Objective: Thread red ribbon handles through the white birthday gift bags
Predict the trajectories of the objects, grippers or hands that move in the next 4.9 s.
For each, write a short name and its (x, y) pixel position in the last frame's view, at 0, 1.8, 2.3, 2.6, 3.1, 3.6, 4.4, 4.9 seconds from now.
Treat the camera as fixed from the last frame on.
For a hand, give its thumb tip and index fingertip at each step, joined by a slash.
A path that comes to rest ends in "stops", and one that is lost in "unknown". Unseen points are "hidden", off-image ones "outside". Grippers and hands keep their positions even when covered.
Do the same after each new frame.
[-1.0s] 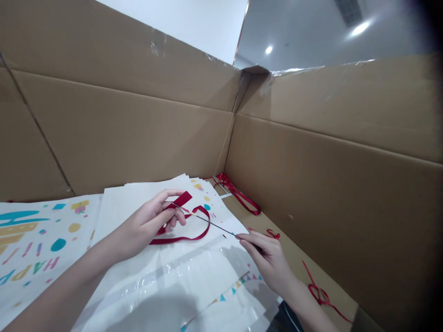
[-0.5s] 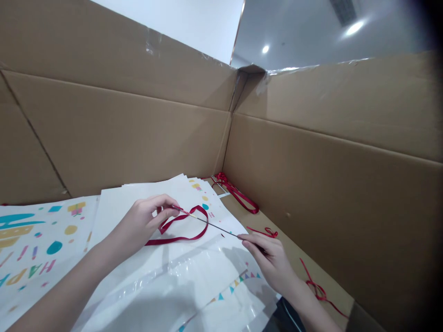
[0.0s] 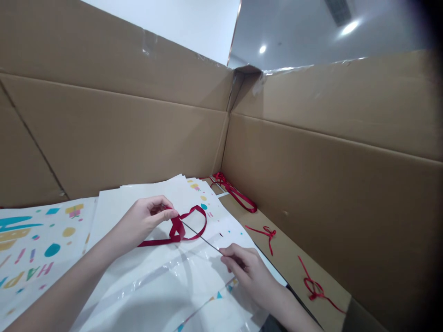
red ribbon handle: (180, 228) hidden (223, 300) (223, 304) (219, 302) (219, 312) (222, 324) (222, 324)
thin metal threading rod: (206, 241) hidden hidden hidden (261, 325) (258, 331) outside outside
left hand: (179, 208)/(173, 218) (183, 307)/(195, 274) (202, 294)/(210, 275) (203, 294)/(210, 275) (202, 289)/(211, 275) (200, 295)/(210, 277) (198, 294)/(211, 269) (196, 293)/(203, 257)

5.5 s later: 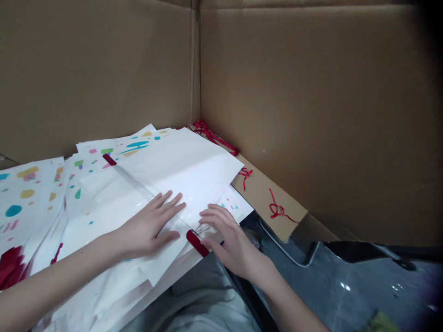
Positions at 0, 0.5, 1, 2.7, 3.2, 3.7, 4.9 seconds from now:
white birthday gift bag: (166, 186) (176, 194) (170, 199) (163, 211) outside (102, 201) (98, 204)
red ribbon handle: (197, 243) (115, 169) (108, 171) hidden hidden outside (206, 255)
thin metal threading rod: (206, 237) hidden hidden hidden hidden (116, 266) (246, 223)
left hand: (178, 236)/(187, 206) (116, 160)/(117, 167) (111, 167)/(99, 180) unknown
right hand: (204, 238)/(198, 225) (209, 238)/(202, 238) (219, 235)/(211, 231) (110, 178)/(108, 181) unknown

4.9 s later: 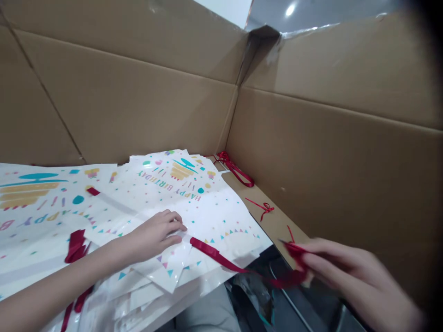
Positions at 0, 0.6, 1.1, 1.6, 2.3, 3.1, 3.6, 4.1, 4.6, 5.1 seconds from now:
white birthday gift bag: (161, 205) (148, 206) (152, 203) stops
red ribbon handle: (242, 269) (215, 250) (209, 247) (217, 258) (209, 258) (209, 258) (209, 258) (211, 255) (211, 251) (211, 247)
thin metal threading rod: (284, 243) (298, 289) (291, 276) (300, 282) (227, 256) (237, 268) (225, 264) (225, 260) (231, 263) hidden
left hand: (182, 237)/(187, 234) (194, 238)/(195, 241) (195, 238)/(196, 240) (194, 238)/(197, 234) (189, 239)/(193, 232) stops
right hand: (280, 249)/(274, 256) (221, 243)/(217, 254) (211, 238)/(208, 241) (223, 241)/(223, 244) (238, 262)/(230, 260) (225, 274)/(221, 260) (229, 277)/(224, 282) (227, 273)/(222, 266) (225, 265)/(220, 260) (232, 257)/(218, 249)

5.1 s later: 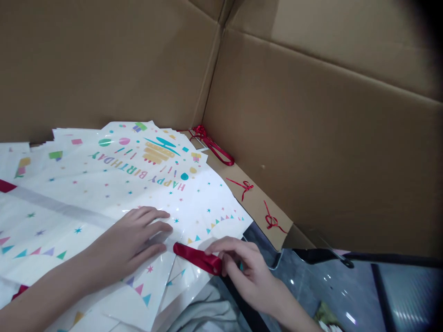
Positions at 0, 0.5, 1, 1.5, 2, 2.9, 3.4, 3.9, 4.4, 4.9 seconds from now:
white birthday gift bag: (111, 201) (111, 201) (111, 201) (111, 201) (111, 201) (143, 205) (156, 210) (192, 213) stops
red ribbon handle: (199, 258) (199, 256) (199, 268) (194, 255) (194, 254) (220, 250) (228, 249) (263, 229) (261, 221) (260, 218)
left hand: (163, 244)/(171, 232) (163, 244)/(172, 232) (181, 257)/(191, 255) (175, 252)/(183, 255) (168, 249)/(188, 237) (206, 256)/(224, 246) (216, 268)/(234, 241) (103, 222)/(104, 217) (98, 215)/(98, 224) (109, 221)/(111, 226)
right hand: (224, 260)/(208, 259) (217, 246)/(205, 248) (209, 264)/(199, 263) (196, 224)/(196, 233) (227, 254)/(220, 253) (228, 253)/(216, 267) (232, 253)/(222, 265) (262, 232)/(260, 243) (251, 231)/(247, 224) (247, 227)/(247, 227)

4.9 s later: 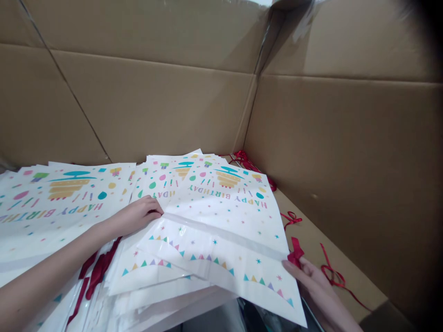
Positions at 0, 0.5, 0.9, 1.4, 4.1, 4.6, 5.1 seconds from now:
white birthday gift bag: (223, 228) (226, 226) (226, 227) (227, 227) (219, 220) stops
red ribbon handle: (296, 253) (297, 253) (294, 244) (297, 246) (289, 240) (291, 239) (293, 239)
right hand: (280, 260)/(283, 263) (280, 260)/(288, 264) (282, 254)/(288, 262) (282, 255)/(284, 259) (292, 247)/(289, 246) stops

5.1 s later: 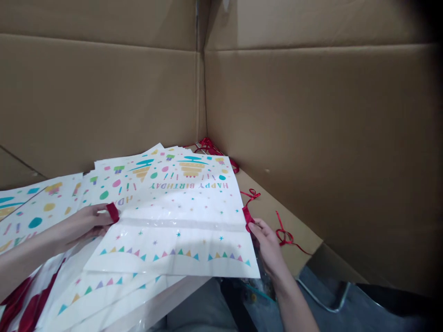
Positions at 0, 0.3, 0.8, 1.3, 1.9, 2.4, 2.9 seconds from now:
left hand: (119, 220)/(118, 212) (119, 223)/(116, 211) (120, 223)/(120, 214) (120, 222)/(118, 213) (118, 225)/(117, 213) (108, 230)/(108, 216) (110, 229)/(110, 217)
right hand: (248, 222)/(248, 223) (248, 222)/(248, 223) (249, 222)/(249, 224) (250, 222)/(251, 227) (250, 222)/(252, 227) (257, 221)/(256, 221) (249, 222)/(247, 221)

